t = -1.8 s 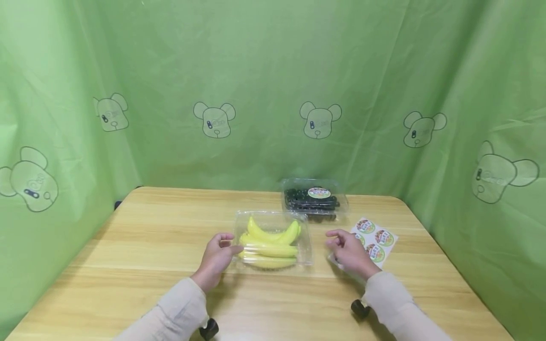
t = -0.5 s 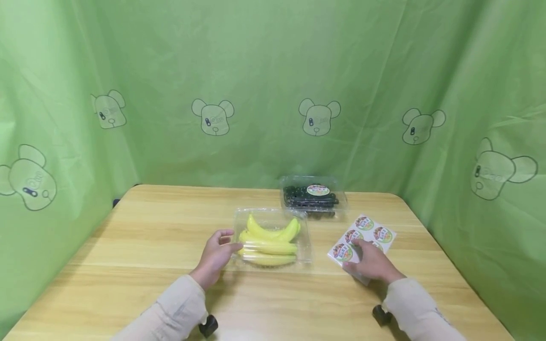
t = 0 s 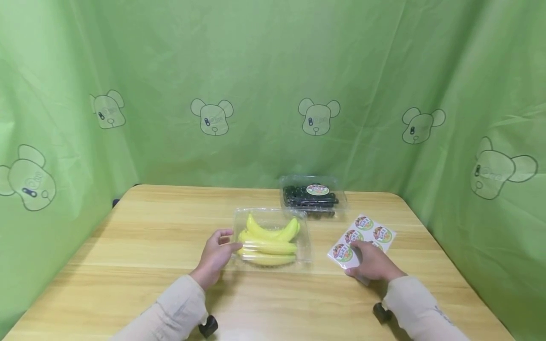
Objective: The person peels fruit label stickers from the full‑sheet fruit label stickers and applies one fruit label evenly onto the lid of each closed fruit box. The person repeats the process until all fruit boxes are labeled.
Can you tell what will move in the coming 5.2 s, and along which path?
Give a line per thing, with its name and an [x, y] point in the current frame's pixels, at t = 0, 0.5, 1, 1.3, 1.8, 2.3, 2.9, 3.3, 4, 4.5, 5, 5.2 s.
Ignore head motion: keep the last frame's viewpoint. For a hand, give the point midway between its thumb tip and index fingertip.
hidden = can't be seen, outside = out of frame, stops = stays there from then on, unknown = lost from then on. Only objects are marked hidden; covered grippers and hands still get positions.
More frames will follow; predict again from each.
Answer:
left hand: [251, 237] [247, 232] [266, 222] [284, 222] [315, 231] [341, 241] [350, 249] [352, 251] [347, 249] [353, 255] stops
right hand: [361, 257] [361, 257] [360, 258] [361, 257] [360, 257] [359, 255] [358, 256] [359, 256] [360, 256] [357, 256] [355, 251] [352, 250]

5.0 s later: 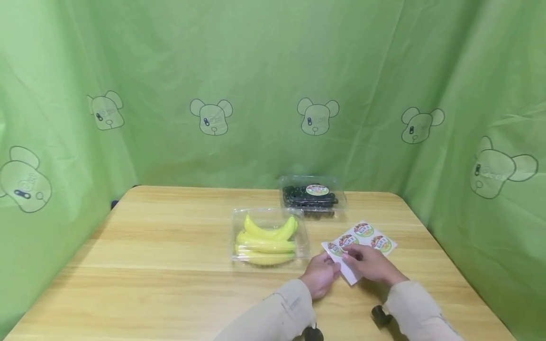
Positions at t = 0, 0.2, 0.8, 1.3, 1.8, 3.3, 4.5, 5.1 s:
right hand: [355, 251] [352, 250] [350, 252] [349, 254] [347, 256] [355, 249] [361, 246] [365, 245]

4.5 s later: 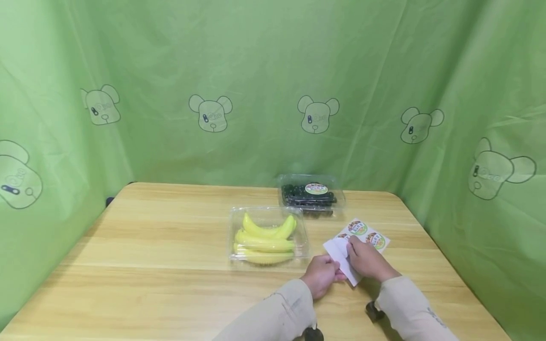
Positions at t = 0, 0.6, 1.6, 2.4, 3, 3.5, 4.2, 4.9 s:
round fruit label sticker: [341, 245] [345, 245] [348, 243] [353, 240] [353, 239] [353, 240] [350, 236] [355, 231]
right hand: [360, 246] [364, 244] [369, 241] [376, 239] [376, 239] [376, 238] stops

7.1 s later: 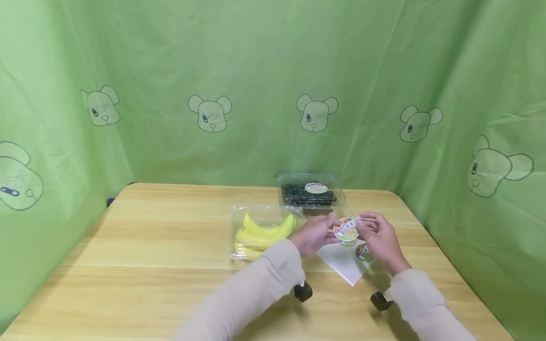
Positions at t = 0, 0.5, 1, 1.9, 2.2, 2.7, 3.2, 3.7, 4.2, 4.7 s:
round fruit label sticker: [346, 229] [337, 228] [326, 223] [306, 220] [298, 219] [288, 220] [283, 220] [277, 220] [274, 221] [273, 222]
left hand: [351, 218] [346, 226] [332, 224] [312, 219] [304, 219] [293, 219] [288, 219] [283, 218] stops
right hand: [371, 216] [362, 217] [351, 215] [329, 217] [322, 216] [311, 216] [306, 216] [300, 216] [298, 218] [295, 217]

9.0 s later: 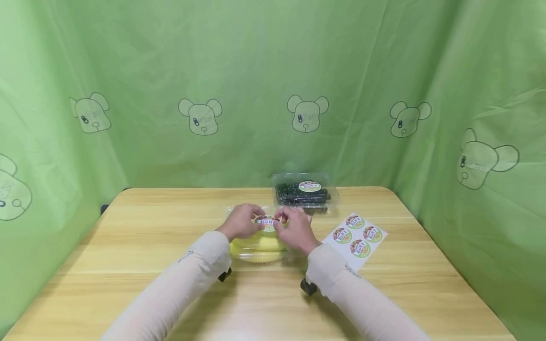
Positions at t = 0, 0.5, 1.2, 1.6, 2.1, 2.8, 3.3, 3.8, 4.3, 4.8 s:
left hand: [279, 221] [278, 221] [278, 220] [279, 220] [276, 214] [245, 202] [237, 214] [239, 221] stops
right hand: [287, 220] [286, 221] [287, 221] [287, 221] [295, 210] [321, 208] [318, 219] [312, 226] [307, 227] [305, 227]

